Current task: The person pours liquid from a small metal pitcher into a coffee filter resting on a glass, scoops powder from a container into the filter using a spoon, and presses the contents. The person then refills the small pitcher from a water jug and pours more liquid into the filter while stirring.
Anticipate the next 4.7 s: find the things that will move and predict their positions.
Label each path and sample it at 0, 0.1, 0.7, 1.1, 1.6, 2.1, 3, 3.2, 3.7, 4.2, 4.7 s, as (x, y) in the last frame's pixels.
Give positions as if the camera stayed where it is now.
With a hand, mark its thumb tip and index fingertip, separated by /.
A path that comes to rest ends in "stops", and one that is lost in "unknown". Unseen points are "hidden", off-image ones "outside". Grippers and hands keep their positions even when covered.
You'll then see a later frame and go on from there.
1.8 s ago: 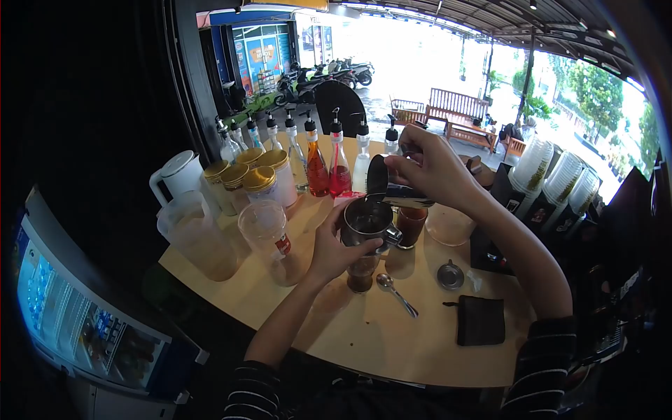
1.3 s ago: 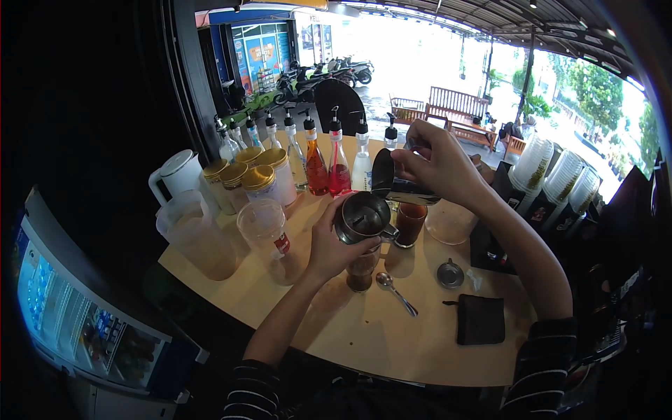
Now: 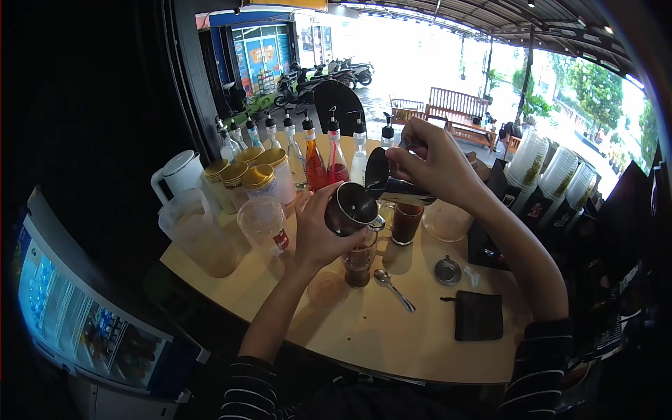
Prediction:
small steel pitcher: (397, 184) (398, 183) (398, 179) (393, 176) (425, 200) (428, 262) (415, 262) stops
steel coffee filter cup: (351, 209) (351, 209) (352, 211) (352, 211) (348, 205) (347, 197) (351, 216) (352, 218) (358, 211) (356, 221) (351, 222)
left hand: (364, 232)/(343, 185) (365, 231)/(343, 186) (365, 235)/(343, 189) (367, 232)/(345, 190) (362, 228)/(339, 183) (359, 217)/(337, 173) (363, 240)/(343, 192) (364, 241)/(344, 192) (370, 230)/(345, 184) (369, 237)/(344, 197) (310, 255)/(271, 218)
right hand: (390, 151)/(408, 150) (390, 151)/(406, 148) (389, 150)/(407, 145) (385, 146)/(407, 143) (437, 176)/(447, 181) (443, 249)/(451, 255) (435, 259)/(435, 268) (433, 261)/(434, 268) (433, 261)/(433, 269) (433, 261)/(432, 269) (440, 258)/(446, 253)

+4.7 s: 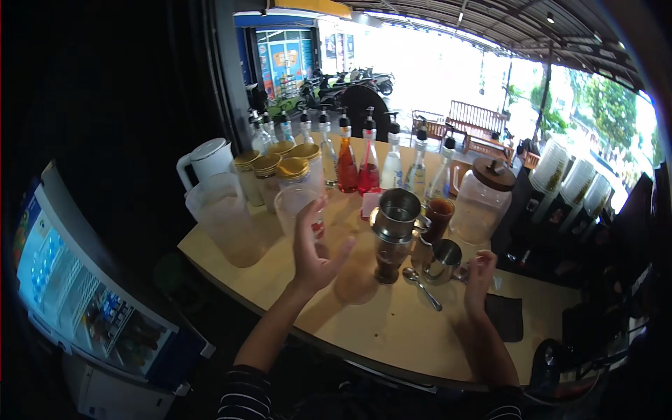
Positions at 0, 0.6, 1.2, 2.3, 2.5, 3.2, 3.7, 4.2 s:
clear plastic powder jar with red label: (299, 218) (312, 231) (325, 242) (318, 236) (317, 237) stops
left hand: (353, 241)/(318, 200) (316, 265)/(288, 236) (316, 269)/(293, 236) (316, 267)/(289, 235) (316, 267)/(289, 236) (316, 265)/(289, 236) (319, 267)/(290, 236) (320, 269)/(291, 236)
right hand: (469, 258)/(474, 253) (300, 221)/(300, 217) (333, 255)/(327, 255) (328, 231)/(322, 229) (335, 231)/(328, 230) (310, 263)/(323, 257) (310, 264)/(319, 255) (332, 244)/(325, 244)

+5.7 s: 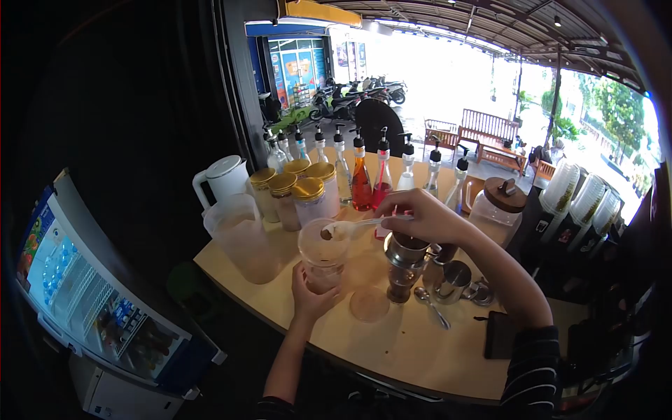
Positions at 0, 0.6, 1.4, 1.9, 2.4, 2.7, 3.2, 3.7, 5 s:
white plastic scoop: (346, 229) (442, 225) (432, 219) (440, 222) (429, 232) (431, 231) (436, 219) (413, 210) hidden
left hand: (339, 288)/(311, 261) (340, 285)/(317, 261) (340, 284)/(316, 260) (340, 283)/(317, 261) (340, 284)/(317, 262) (336, 285)/(316, 259) (339, 284)/(315, 261) (339, 287)/(313, 261) (422, 265)/(397, 227)
right hand: (386, 225)/(379, 218) (473, 236)/(469, 228) (463, 231)/(457, 221) (471, 236)/(465, 224) (465, 248)/(457, 235) (466, 250)/(458, 238) (471, 236)/(463, 225) (456, 222)/(443, 211) (467, 287)/(465, 293)

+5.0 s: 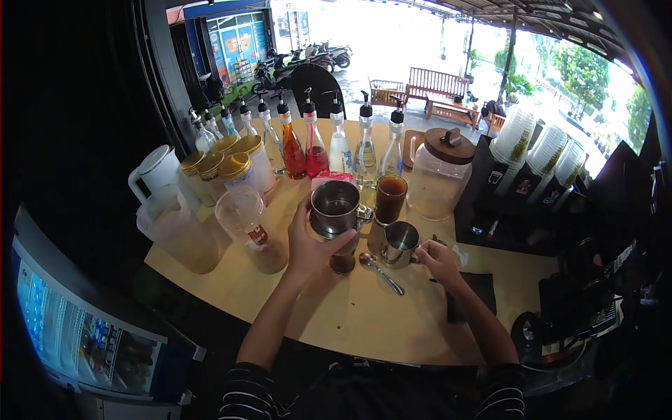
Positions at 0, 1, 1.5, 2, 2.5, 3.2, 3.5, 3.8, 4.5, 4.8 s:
small steel pitcher: (399, 245) (373, 171) (364, 169) (364, 169) (372, 165) (376, 161) (415, 206) (407, 240) (398, 242) (398, 242)
right hand: (415, 249)/(415, 255) (373, 147)/(386, 146) (357, 147)/(370, 145) (355, 146)/(368, 144) (366, 143)/(381, 142) (378, 135)/(392, 137) (429, 186)/(439, 190) (425, 225)/(433, 231) (402, 262)/(407, 255) (387, 282)/(389, 278)

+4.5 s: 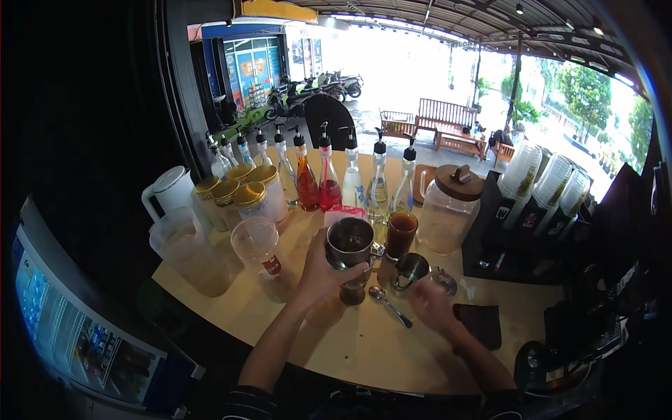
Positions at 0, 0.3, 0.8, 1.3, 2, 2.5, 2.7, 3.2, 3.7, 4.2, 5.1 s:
metal spoon: (388, 304) (384, 299) (386, 230) (356, 238) (355, 236) (356, 234) (356, 233) (354, 234) stops
left hand: (365, 266)/(344, 230) (366, 267)/(342, 231) (366, 268)/(342, 228) (365, 267)/(341, 229) (367, 268)/(344, 227) (365, 267)/(343, 229) (366, 267)/(342, 228) (366, 266)/(344, 228) (371, 264)/(344, 228) (372, 257)/(352, 216) (368, 265)/(345, 212)
right hand: (411, 296)/(416, 289) (395, 315)/(398, 311) (412, 245)/(409, 233) (373, 241)/(354, 234) (371, 245)/(370, 241) (369, 241)/(363, 236) (370, 234)/(365, 233) (370, 242)/(360, 239) (375, 241)/(365, 234) (372, 244)/(359, 230) (378, 243)/(372, 243)

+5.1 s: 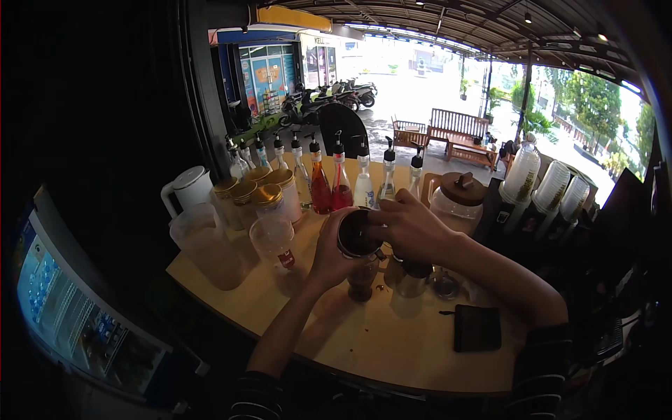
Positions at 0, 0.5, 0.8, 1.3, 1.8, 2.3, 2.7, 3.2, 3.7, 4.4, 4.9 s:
left hand: (375, 259)/(355, 210) (378, 257)/(357, 211) (377, 258)/(353, 212) (375, 261)/(358, 212) (371, 261)/(356, 213) (370, 263)/(357, 213) (369, 261)/(356, 211) (367, 262)/(358, 212) (362, 260)/(352, 210) (371, 256)/(343, 210) (373, 253)/(342, 215)
right hand: (384, 238)/(379, 237) (384, 245)/(378, 242) (382, 247)/(378, 241) (390, 238)/(374, 228) (383, 242)/(377, 236) (382, 245)/(372, 238) (385, 236)/(379, 232) (385, 233)/(379, 231) (375, 229)/(377, 229) (376, 231)/(367, 225) (378, 231)/(374, 217)

